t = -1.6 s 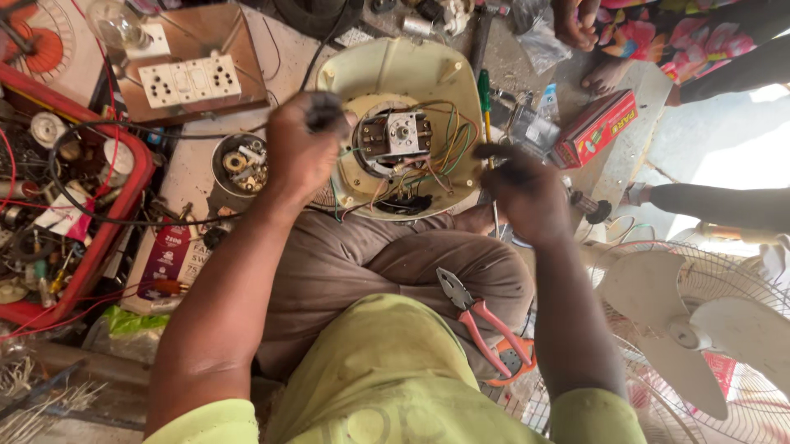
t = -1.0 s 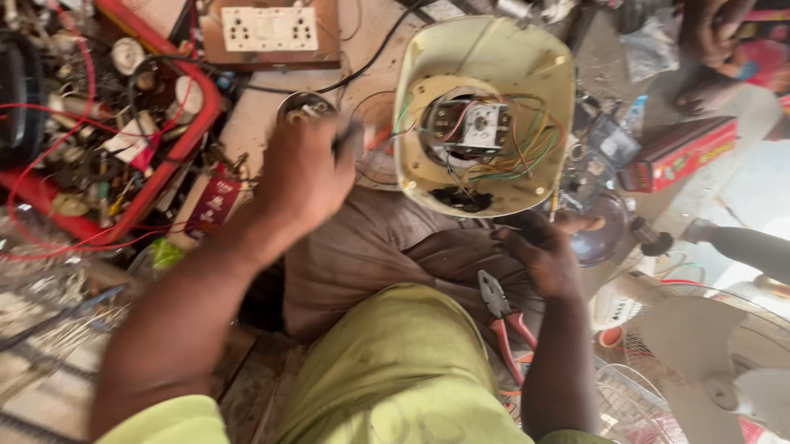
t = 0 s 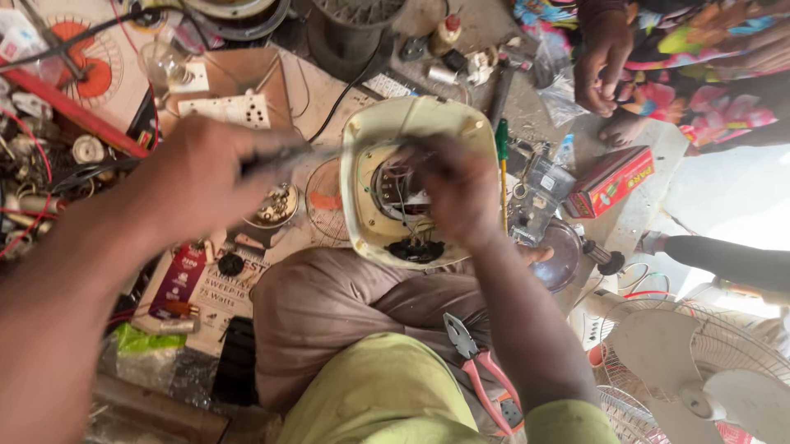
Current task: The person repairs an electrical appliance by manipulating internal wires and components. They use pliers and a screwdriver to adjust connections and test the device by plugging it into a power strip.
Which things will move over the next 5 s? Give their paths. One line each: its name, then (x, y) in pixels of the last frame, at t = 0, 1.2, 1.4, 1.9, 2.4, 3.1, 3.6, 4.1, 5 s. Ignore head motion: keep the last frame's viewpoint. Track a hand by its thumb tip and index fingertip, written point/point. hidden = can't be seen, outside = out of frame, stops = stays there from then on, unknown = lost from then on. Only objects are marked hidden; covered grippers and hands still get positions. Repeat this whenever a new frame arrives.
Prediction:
cream and black mixer grinder base: (417, 183) (417, 183) (417, 183) (417, 183) (417, 183) (417, 183) (426, 192) (435, 199) (435, 199)
black power cord with plug: (302, 150) (407, 42) (412, 39) (410, 37) (409, 41) (341, 30) (340, 149) (339, 163) (380, 62)
left hand: (302, 169)/(311, 146) (443, 90)/(435, 80) (452, 93)/(442, 76) (450, 95)/(433, 81) (450, 98)/(435, 83) (371, 106)/(365, 103) (352, 149)/(346, 172) (326, 160)/(324, 163) (355, 141)/(272, 104)
right hand: (404, 159)/(402, 143) (456, 133)/(457, 130) (455, 135)/(449, 135) (442, 137)/(438, 139) (443, 127)/(450, 117) (477, 119)/(478, 98) (497, 251)/(484, 226) (540, 283)/(532, 261) (312, 180)/(293, 150)

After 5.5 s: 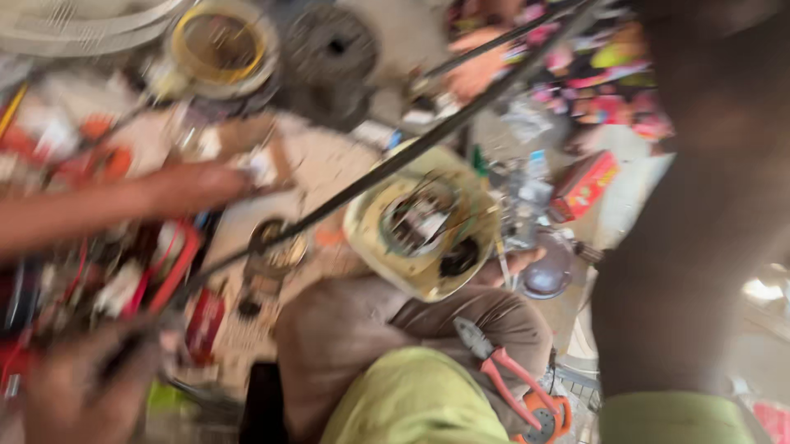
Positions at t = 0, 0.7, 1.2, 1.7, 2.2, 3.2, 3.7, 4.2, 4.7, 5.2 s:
black power cord with plug: (370, 179) (273, 192) (296, 264) (343, 332) (359, 324) (391, 347) (375, 363) (331, 384) (313, 389) (339, 376)
left hand: (178, 336)/(180, 319) (247, 197)/(236, 192) (196, 193)/(184, 190) (140, 226)/(143, 217) (224, 221)/(215, 219) (318, 199)/(310, 203) (261, 167)/(251, 166) (257, 181)/(246, 181) (257, 191)/(241, 172) (324, 260)/(319, 249)
right hand: outside outside/(538, 10) (395, 139)/(372, 145) (390, 395)/(360, 360) (542, 315)/(526, 284) (536, 309)/(525, 289) (543, 313)/(530, 291) (544, 317)/(530, 297) (480, 305)/(477, 290) (479, 278)/(470, 267)

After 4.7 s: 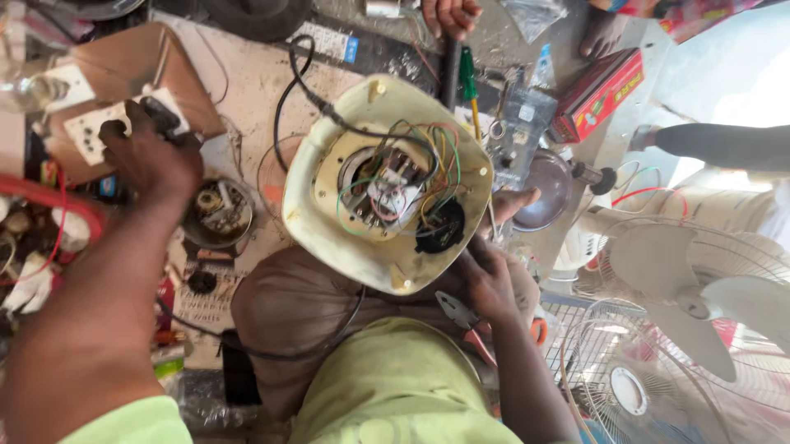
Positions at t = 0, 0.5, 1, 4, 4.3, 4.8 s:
black power cord with plug: (290, 358) (317, 345) stops
left hand: (182, 133)/(152, 110) (283, 220)/(275, 205) (304, 234)/(303, 221) unknown
right hand: (463, 252)/(461, 233) (463, 224)/(454, 211) (472, 223)/(467, 198) (405, 187)/(384, 209) (381, 196)/(388, 198) (377, 198)/(395, 195)

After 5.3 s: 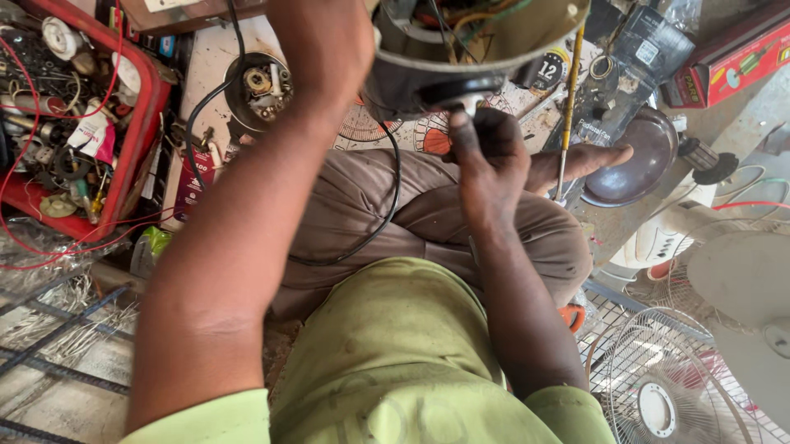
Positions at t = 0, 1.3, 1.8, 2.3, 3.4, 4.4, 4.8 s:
cream and black mixer grinder base: (463, 43) (447, 73) (453, 70) (458, 73) (458, 75) (461, 66) (460, 65)
left hand: outside (375, 146)/(368, 104) (249, 83)/(241, 83) (170, 30)/(173, 33) (194, 31)/(189, 20) (329, 143)/(307, 124) (337, 150)/(319, 136)
right hand: (461, 120)/(468, 117) (505, 178)/(502, 159) (506, 177)/(501, 157) (511, 182)/(505, 159) (511, 183)/(507, 162) (498, 179)/(507, 165) (493, 187)/(503, 175)

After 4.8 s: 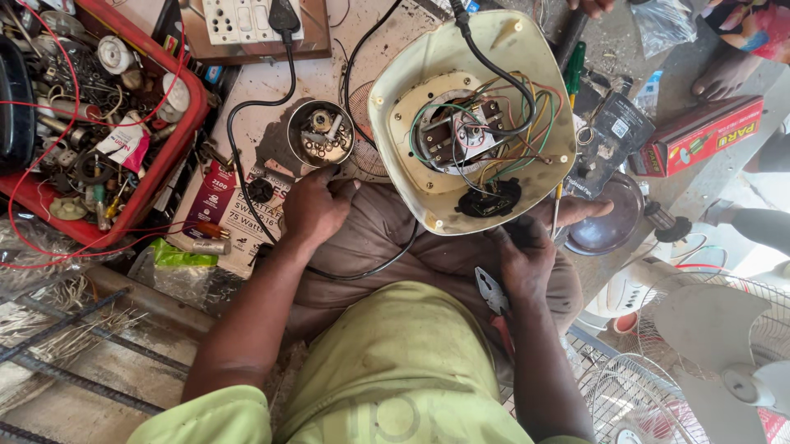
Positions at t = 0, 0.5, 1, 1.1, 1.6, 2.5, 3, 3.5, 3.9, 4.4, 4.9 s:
left hand: (356, 184)/(339, 170) (355, 182)/(338, 168) (357, 181)/(340, 169) (357, 182)/(340, 170) (364, 187)/(358, 174) unknown
right hand: (494, 229)/(503, 219) (509, 218)/(509, 210) (492, 224)/(503, 212) (494, 226)/(502, 215) (495, 223)/(502, 210) (478, 158)/(496, 159) (503, 151)/(498, 159) (473, 158)/(494, 155) (511, 156)/(464, 165) (498, 157)/(474, 162) (489, 160)/(480, 158)

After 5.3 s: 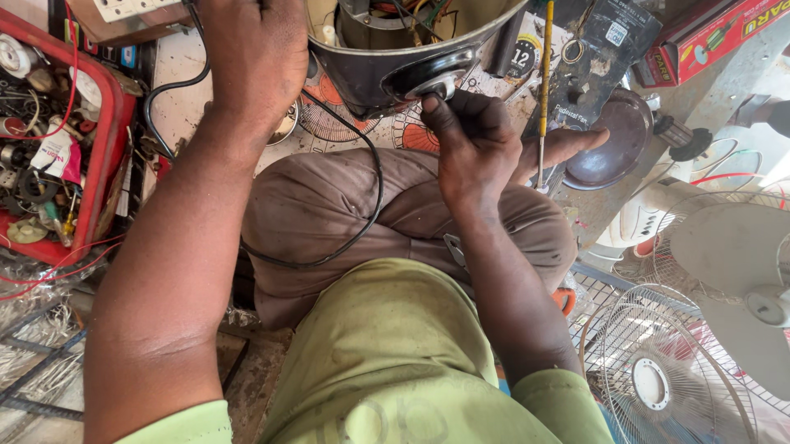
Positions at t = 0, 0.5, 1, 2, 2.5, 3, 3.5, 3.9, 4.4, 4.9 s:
cream and black mixer grinder base: (411, 49) (411, 47) outside (429, 89) (457, 93) (453, 80) (443, 65) (440, 63) (457, 70) (458, 75)
black power cord with plug: (327, 259) (327, 259) (327, 259) (359, 229) (336, 247) (335, 234) (330, 229) (327, 229) (325, 240) (320, 246)
left hand: outside/(280, 5) outside/(281, 0) (259, 25)/(251, 51) outside outside (215, 62)/(216, 77) (193, 78)/(191, 80) (179, 61)/(171, 60) (132, 2)/outside (124, 7)/outside
right hand: (433, 105)/(447, 101) (442, 99)/(453, 103) (395, 130)/(403, 121) (476, 186)/(476, 165) (489, 178)/(490, 157) (485, 170)/(487, 149) (478, 165)/(481, 142) (478, 167)/(481, 148) (483, 169)/(488, 142) (484, 176)/(489, 152)

